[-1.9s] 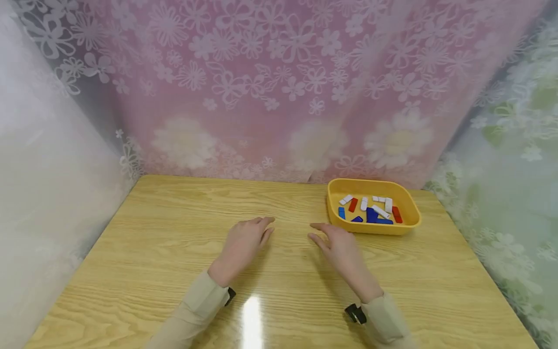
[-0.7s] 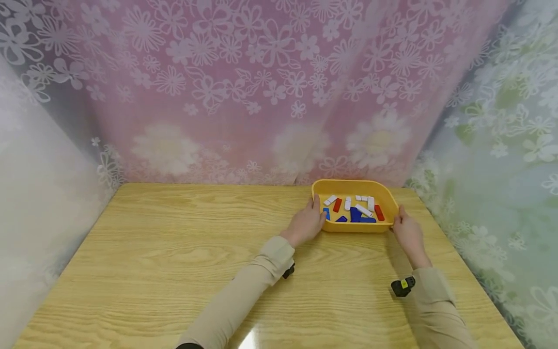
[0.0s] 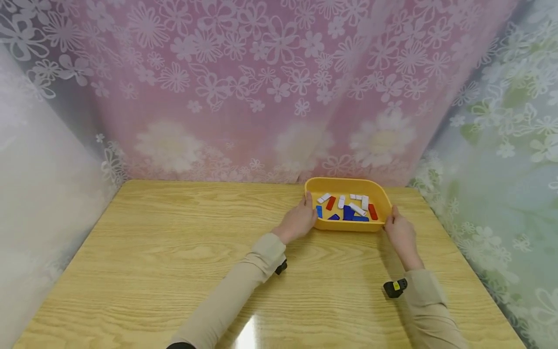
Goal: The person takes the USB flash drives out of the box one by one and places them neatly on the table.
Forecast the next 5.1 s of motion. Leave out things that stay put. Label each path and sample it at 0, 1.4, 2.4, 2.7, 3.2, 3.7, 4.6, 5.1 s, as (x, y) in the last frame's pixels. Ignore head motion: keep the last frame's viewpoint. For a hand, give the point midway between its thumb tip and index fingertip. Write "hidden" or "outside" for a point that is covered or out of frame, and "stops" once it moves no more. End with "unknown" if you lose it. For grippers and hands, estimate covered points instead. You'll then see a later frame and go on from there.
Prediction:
yellow plastic box: (348, 205) (298, 199) (280, 198) (280, 198) (277, 206) (276, 212) stops
left hand: (318, 200) (268, 197) (244, 193) (244, 194) (240, 202) (237, 209) (234, 215) (235, 215)
right hand: (398, 210) (343, 203) (326, 199) (326, 201) (325, 208) (325, 216) (320, 215) (299, 239)

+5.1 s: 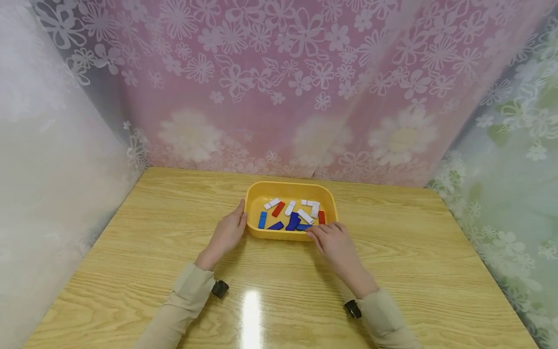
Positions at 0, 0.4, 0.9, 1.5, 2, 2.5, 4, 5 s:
dark blue USB drive: (276, 226) (276, 226) (276, 226) (277, 225) (279, 225) (277, 211) (227, 252) (225, 259)
left hand: (252, 206) (253, 198) (280, 194) (288, 225) (284, 226) (285, 215) (237, 245) (246, 219)

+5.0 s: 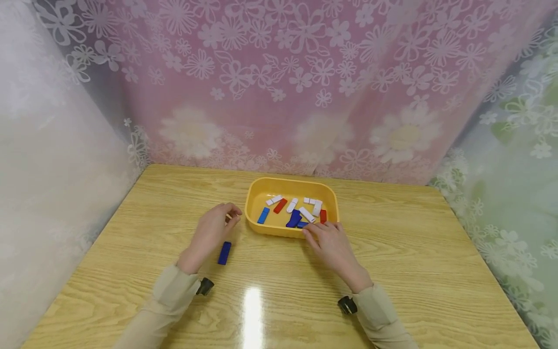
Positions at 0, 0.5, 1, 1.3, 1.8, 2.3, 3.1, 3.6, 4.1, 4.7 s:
light blue USB drive: (263, 215) (263, 215) (267, 212) (270, 211) (274, 208) (272, 204) (242, 226) (238, 251) (237, 253) (235, 261)
left hand: (246, 217) (277, 201) (271, 210) (272, 209) (281, 208) (283, 202) (254, 218) (249, 243) (247, 245) (250, 227)

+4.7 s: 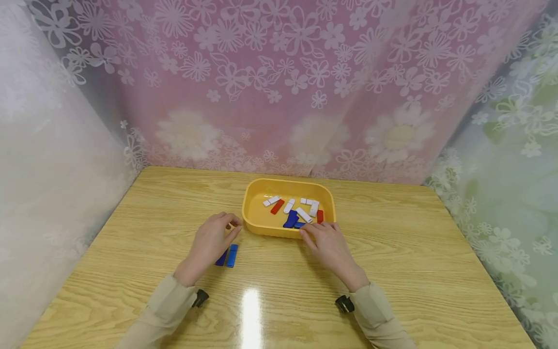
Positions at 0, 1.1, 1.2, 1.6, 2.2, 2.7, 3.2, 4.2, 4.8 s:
white USB drive: (271, 201) (275, 199) (276, 199) (276, 204) (269, 194) (258, 207) (252, 239) (243, 256) (242, 262)
left hand: (248, 228) (280, 198) (279, 199) (279, 208) (280, 194) (268, 203) (264, 235) (254, 252) (259, 221)

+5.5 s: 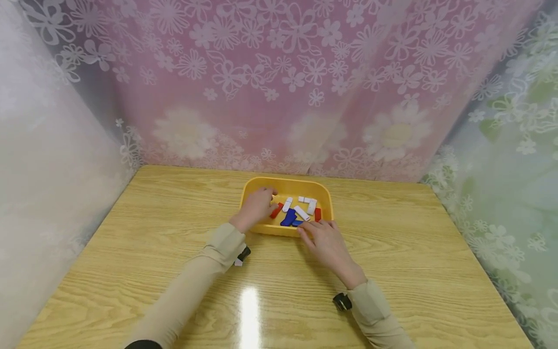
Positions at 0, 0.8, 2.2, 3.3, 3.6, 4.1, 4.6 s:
red USB drive: (276, 210) (276, 209) (257, 247) (250, 259) stops
left hand: (283, 200) (284, 209) (267, 242) (261, 247) (264, 232) (289, 203) (296, 218)

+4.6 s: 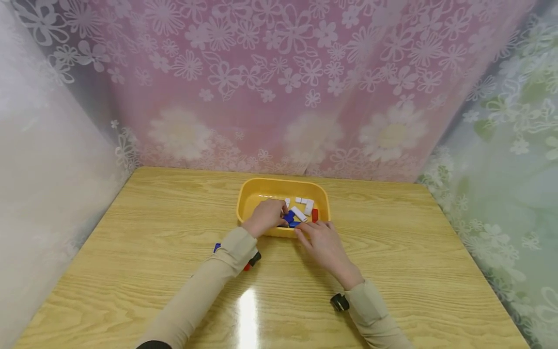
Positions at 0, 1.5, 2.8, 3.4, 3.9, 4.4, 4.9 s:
dark blue USB drive: (286, 219) (267, 244) (257, 258) stops
left hand: (293, 219) (278, 241) (267, 231) stops
right hand: (301, 231) (301, 232) (301, 231) (301, 231) (301, 232) (301, 215) (289, 216)

